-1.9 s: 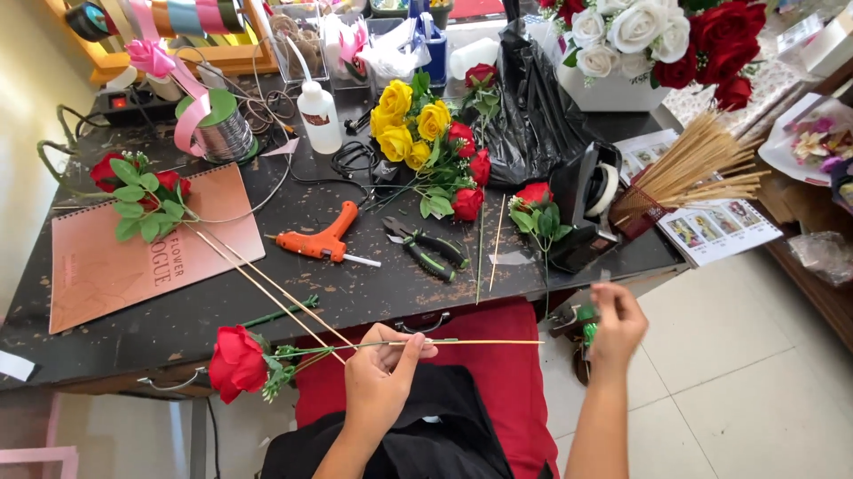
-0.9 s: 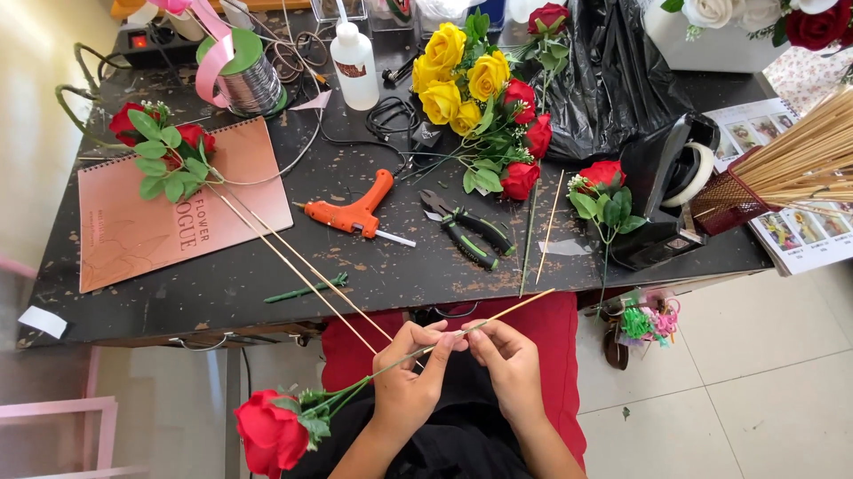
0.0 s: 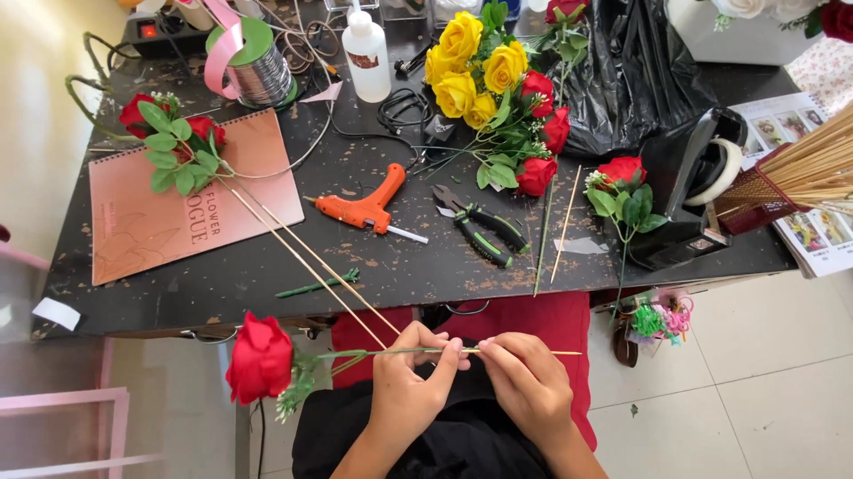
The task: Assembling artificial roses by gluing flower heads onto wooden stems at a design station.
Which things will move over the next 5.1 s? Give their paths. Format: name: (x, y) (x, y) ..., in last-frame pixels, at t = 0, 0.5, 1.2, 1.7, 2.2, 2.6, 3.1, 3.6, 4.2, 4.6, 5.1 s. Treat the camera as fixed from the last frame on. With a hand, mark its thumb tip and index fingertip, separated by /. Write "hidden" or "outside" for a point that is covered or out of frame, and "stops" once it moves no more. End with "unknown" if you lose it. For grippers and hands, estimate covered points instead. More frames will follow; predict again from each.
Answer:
red artificial rose on a wooden stem: (349, 354) (393, 286) (390, 271) (316, 274) (330, 308) (216, 311) (153, 272) (126, 242) (173, 211) (182, 189) (196, 191)
left hand: (458, 341)/(452, 354) (483, 355)/(481, 356) (479, 353)/(479, 345) (464, 347)/(466, 343) (456, 380)/(454, 387) (361, 349)/(359, 358) (302, 322)/(305, 318) (240, 310)/(262, 307) (258, 264)/(267, 259) (257, 239)/(256, 229) (265, 245)/(258, 230)
right hand: (483, 351)/(484, 346) (489, 351)/(489, 354) (492, 353)/(477, 354) (487, 352)/(483, 354) (463, 373)/(457, 389) (402, 376)/(393, 357) (341, 354)/(343, 350) (295, 354)/(284, 370) (310, 316)/(311, 316) (307, 286)/(308, 282) (319, 318)/(344, 306)

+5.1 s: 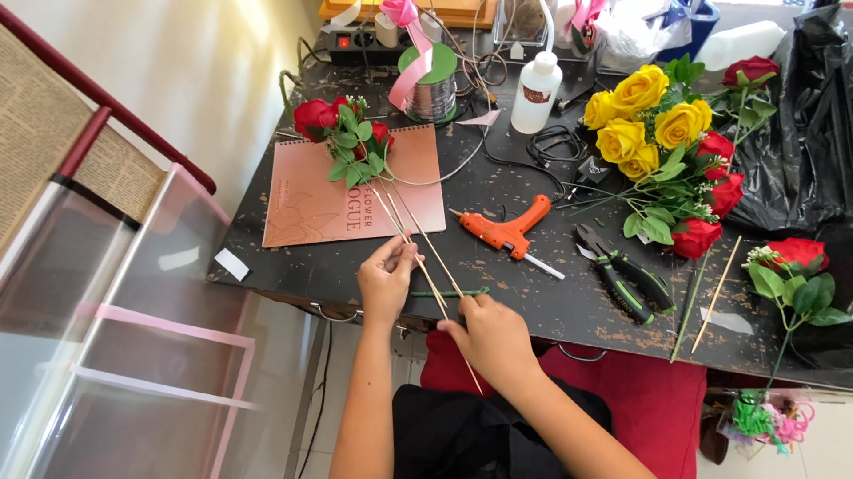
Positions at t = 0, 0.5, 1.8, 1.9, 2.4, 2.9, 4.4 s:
short wooden skewer: (716, 294) (716, 294) (716, 294) (716, 294) (734, 272) (510, 275) (439, 304)
left hand: (413, 246)/(407, 230) (408, 252)/(407, 241) (417, 257)/(412, 241) (418, 255)/(412, 239) (409, 253)/(410, 237) (405, 255)/(404, 238) (420, 272)/(421, 257)
right hand: (443, 324)/(466, 318) (444, 346)/(436, 341) (715, 295)/(713, 293) (732, 296)/(736, 300) (733, 280)/(753, 292) (532, 301)/(518, 300) (435, 322)/(434, 317)

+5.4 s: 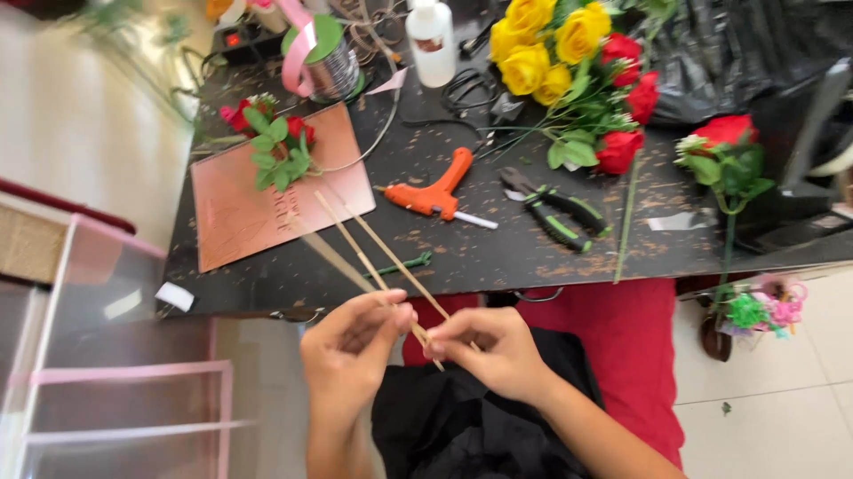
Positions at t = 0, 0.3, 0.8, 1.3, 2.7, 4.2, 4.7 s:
red artificial rose on a wooden stem: (260, 186) (316, 325) (441, 297) (435, 303) (426, 368) (413, 278) (370, 396)
short wooden skewer: (416, 329) (529, 366) (682, 402) (627, 378) (653, 318) hidden hidden
left hand: (406, 313)/(400, 295) (525, 368)/(524, 353) (607, 364)/(607, 362) (594, 363)/(596, 355) (578, 331)/(577, 315) (570, 366)/(570, 362) (553, 339)/(559, 329)
right hand: (435, 345)/(434, 342) (571, 380)/(560, 372) outside/(851, 253) outside (574, 338)/(567, 347) (572, 366)/(577, 360) (568, 398)/(550, 426)

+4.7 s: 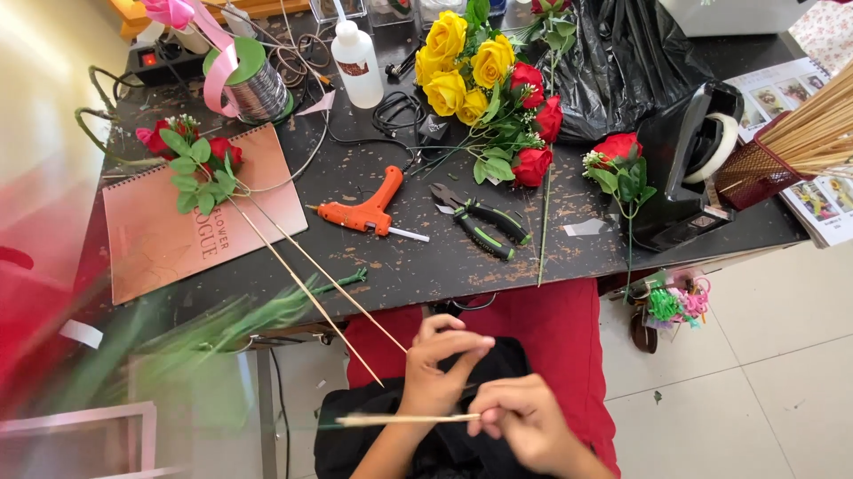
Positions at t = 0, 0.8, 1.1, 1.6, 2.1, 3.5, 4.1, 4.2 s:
red artificial rose on a wooden stem: (293, 420) (312, 226) (281, 227) (289, 252) (268, 311) (326, 199) (289, 332) (301, 362)
left hand: (481, 344)/(485, 335) (477, 363)/(477, 359) (456, 346)/(454, 345) (470, 353)/(468, 345) (464, 348)/(461, 345) (475, 350)/(479, 346) (487, 370)/(481, 345) (486, 371)/(484, 349)
right hand: (488, 399)/(476, 429) (493, 363)/(483, 390) (467, 358)/(463, 353) (476, 359)/(471, 383) (480, 358)/(482, 350) (475, 366)/(466, 367) (506, 367)/(484, 369) (511, 368)/(490, 365)

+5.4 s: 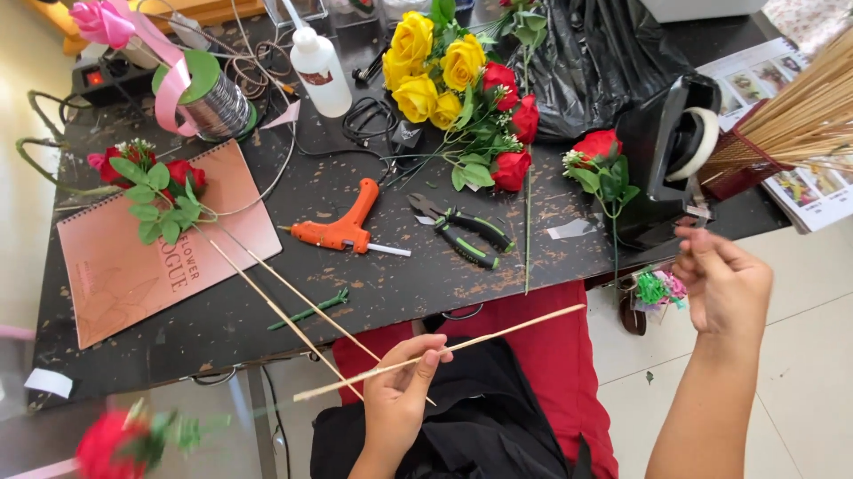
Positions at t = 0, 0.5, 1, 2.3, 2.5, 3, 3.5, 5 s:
red artificial rose on a wooden stem: (280, 403) (293, 388) (299, 447) (287, 434) (281, 336) (242, 349) (227, 372) (232, 316)
short wooden skewer: (513, 329) (532, 335) (531, 346) hidden hidden hidden hidden hidden
left hand: (434, 353)/(446, 341) (445, 351)/(453, 343) (464, 376)/(470, 371) (477, 440)/(482, 401) (457, 428)/(471, 436) (440, 390)/(439, 384) (436, 384)/(433, 381) (433, 374)/(431, 379)
right hand: (695, 235)/(689, 234) (657, 294)/(657, 292) (495, 372)/(486, 378) (483, 415)/(479, 435) (468, 430)/(465, 442) (460, 428)/(470, 391) (468, 394)/(465, 395) (451, 404)/(452, 395)

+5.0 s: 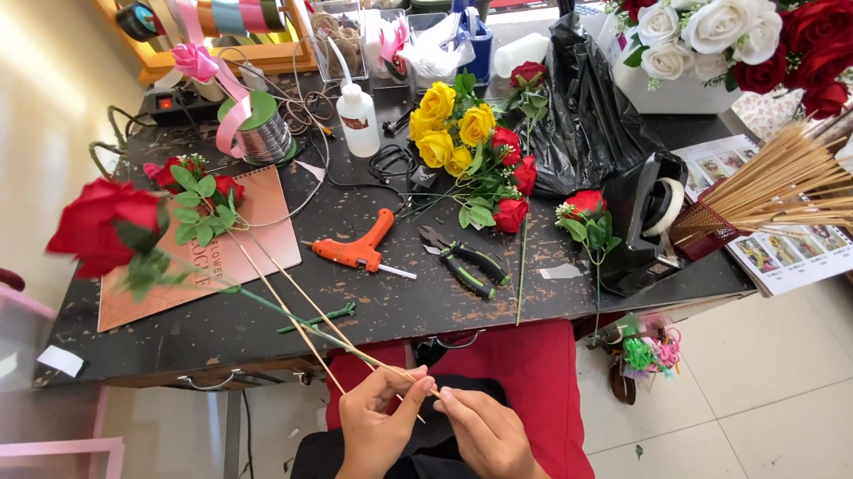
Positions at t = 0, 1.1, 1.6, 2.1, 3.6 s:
red artificial rose on a wooden stem: (260, 299) (244, 250) (249, 248) (210, 226) (402, 138)
pair of red roses on wooden stems: (235, 234) (235, 234) (237, 242) (200, 233) (393, 134)
left hand: (428, 378)/(425, 384) (330, 322)/(319, 329) (311, 345)/(308, 332) (298, 409)/(329, 414) (275, 278)/(276, 280)
right hand: (442, 406)/(444, 394) (365, 366)/(358, 350) (323, 342)/(307, 311) (315, 388)/(307, 345) (523, 440)/(519, 420)

